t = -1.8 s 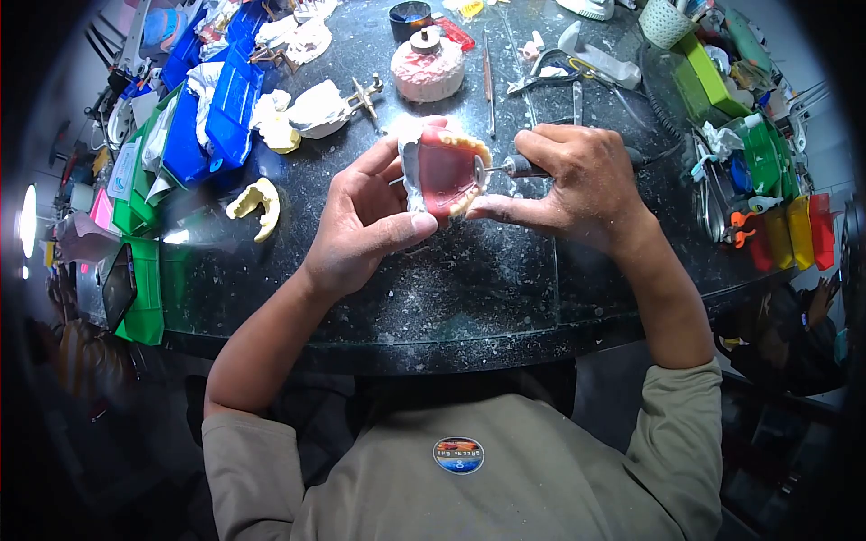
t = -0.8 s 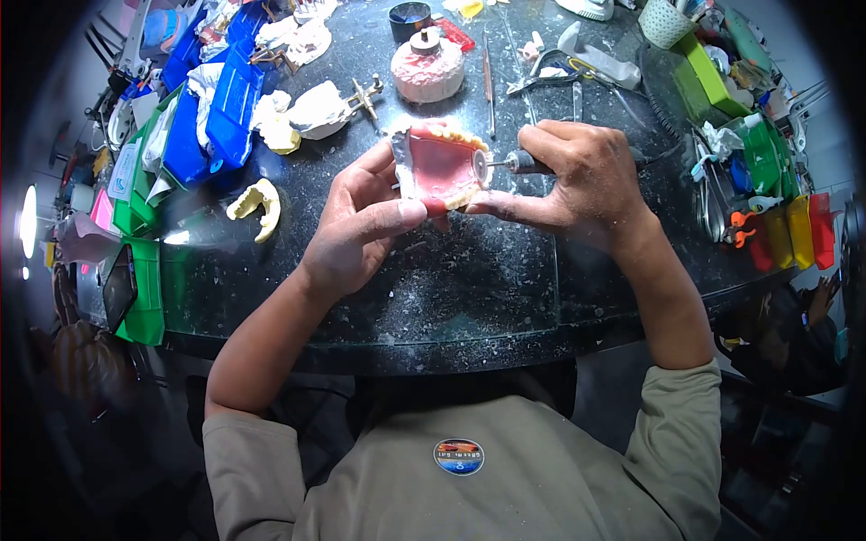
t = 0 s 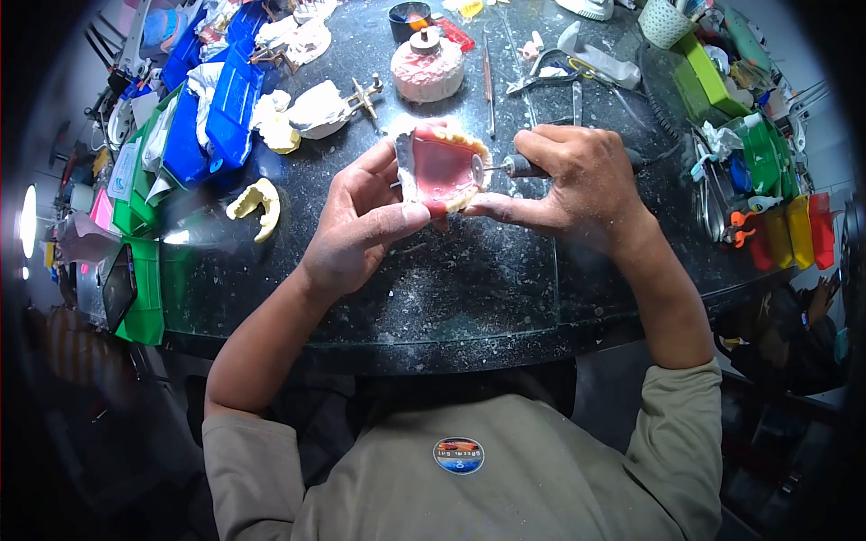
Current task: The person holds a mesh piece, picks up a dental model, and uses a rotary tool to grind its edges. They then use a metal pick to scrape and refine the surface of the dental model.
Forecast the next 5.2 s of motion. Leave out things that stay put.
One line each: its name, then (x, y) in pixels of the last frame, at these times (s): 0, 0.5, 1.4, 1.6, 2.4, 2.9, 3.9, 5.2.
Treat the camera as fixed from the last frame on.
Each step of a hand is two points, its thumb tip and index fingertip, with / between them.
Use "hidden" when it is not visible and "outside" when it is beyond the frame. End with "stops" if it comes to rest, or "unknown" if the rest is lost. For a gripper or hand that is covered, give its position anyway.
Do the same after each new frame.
pink denture on plaster dental model: (441, 169) (439, 164) (441, 168) (426, 157) (436, 157) stops
rotary tool with grinding disc: (541, 166) (545, 159) (541, 165) (554, 132) (543, 147) (539, 157) (538, 158) (543, 152)
left hand: (426, 214)/(441, 136) (421, 211)/(439, 135) (425, 215)/(438, 133) (433, 213)/(417, 113) (393, 161)/(421, 111) (415, 164)/(428, 113) (420, 172)/(434, 117) (397, 158)/(425, 116)
right hand: (475, 216)/(538, 172) (477, 208)/(539, 166) (478, 210)/(537, 169) (491, 184)/(552, 145) (484, 196)/(541, 154) (474, 224)/(535, 162) (473, 228)/(534, 167) (474, 218)/(538, 164)

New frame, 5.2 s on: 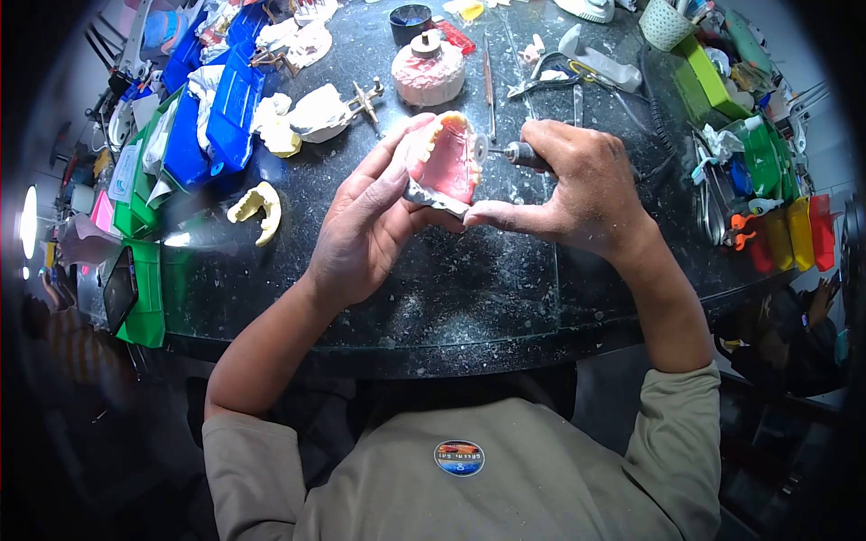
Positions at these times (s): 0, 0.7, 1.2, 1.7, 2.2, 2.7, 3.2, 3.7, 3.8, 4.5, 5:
pink denture on plaster dental model: (442, 164) (444, 168) (441, 165) (444, 169) (444, 167) (444, 167) (423, 159) stops
rotary tool with grinding disc: (544, 157) (539, 164) (540, 159) (538, 161) (542, 159) (539, 164) (550, 144) (552, 145) (553, 145) (557, 141) (572, 126)
left hand: (398, 163)/(426, 121) (415, 171)/(428, 121) (411, 166)/(427, 120) (413, 171)/(433, 124) (411, 170)/(429, 123) (412, 171)/(430, 127) (358, 148)/(435, 142) (360, 144)/(432, 137) (359, 145)/(433, 139) (357, 155)/(424, 138) (357, 154)/(429, 144)
right hand: (475, 224)/(539, 168) (473, 231)/(535, 171) (473, 228)/(535, 168) (474, 233)/(536, 170) (475, 230)/(539, 169) (474, 231)/(535, 171) (484, 204)/(544, 157) (489, 188)/(551, 154) (489, 187)/(551, 154) (496, 174)/(560, 153) (527, 136)/(566, 123)

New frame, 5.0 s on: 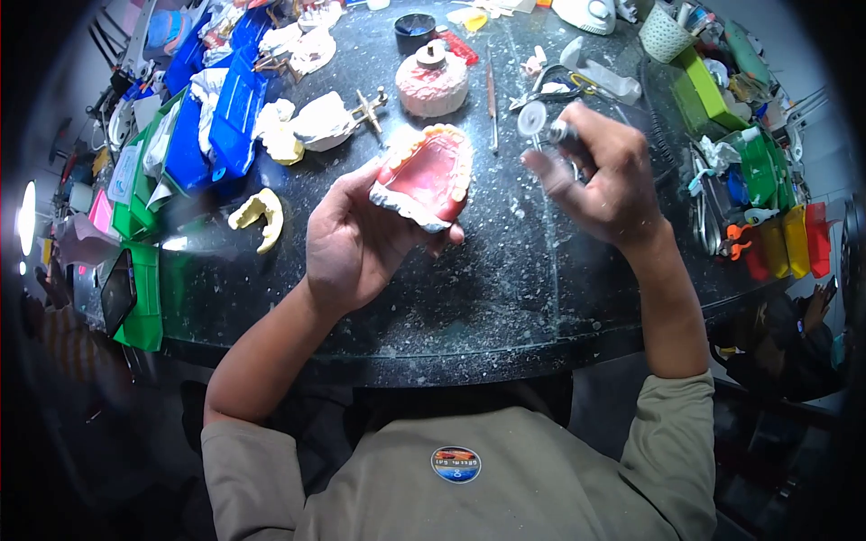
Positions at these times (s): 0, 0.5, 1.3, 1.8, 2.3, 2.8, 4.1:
pink denture on plaster dental model: (424, 176) (359, 175) (357, 187) (366, 190) (367, 195) (353, 202) (360, 214)
rotary tool with grinding disc: (574, 141) (599, 38) (605, 61) stops
metal dental pick: hidden hidden hidden hidden hidden (688, 159) (473, 222)
left hand: (363, 166)/(433, 157) (304, 166)/(373, 140) (334, 243)/(371, 149) (348, 231)/(371, 152) (351, 238)/(374, 151) (340, 237)/(372, 159) (364, 222)/(375, 175)
right hand: (531, 151)/(568, 138) (577, 25)/(580, 18) (619, 49)/(633, 38) (747, 159)/(754, 151) (695, 177)/(700, 173) (686, 156)/(687, 119) (430, 216)/(424, 191)

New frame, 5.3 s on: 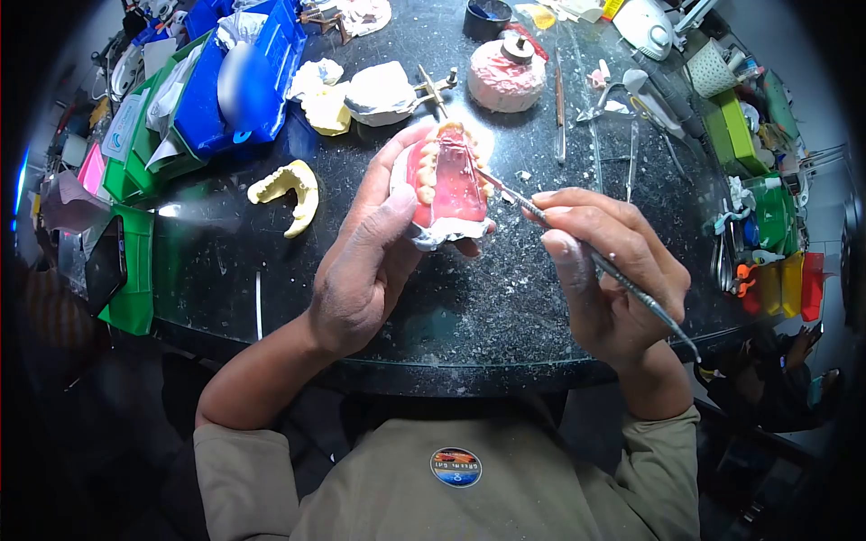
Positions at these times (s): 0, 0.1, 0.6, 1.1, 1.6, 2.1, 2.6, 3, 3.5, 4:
pink denture on plaster dental model: (444, 187) (446, 187) (430, 192) (400, 206) (402, 203) (403, 209) (418, 241) (410, 258) (415, 272) (417, 270)
metal dental pick: (590, 252) (587, 257) (542, 258) (522, 265) (526, 258) (537, 270) (554, 262) (553, 265) (550, 274) (575, 291)
left hand: (396, 185)/(437, 131) (403, 187)/(436, 130) (373, 166)/(420, 131) (316, 160)/(401, 143) (321, 150)/(413, 145) (343, 143)/(445, 164) (362, 148)/(467, 208) (386, 165)/(465, 226) (380, 163)/(468, 237) (374, 154)/(468, 236)
right hand: (549, 243)/(559, 212) (543, 242)/(553, 212) (510, 243)/(517, 222) (486, 255)/(496, 239) (489, 259)/(495, 238) (516, 268)/(518, 246) (524, 260)/(526, 240) (524, 269)/(523, 251) (525, 276)/(524, 259) (552, 291)/(554, 277)

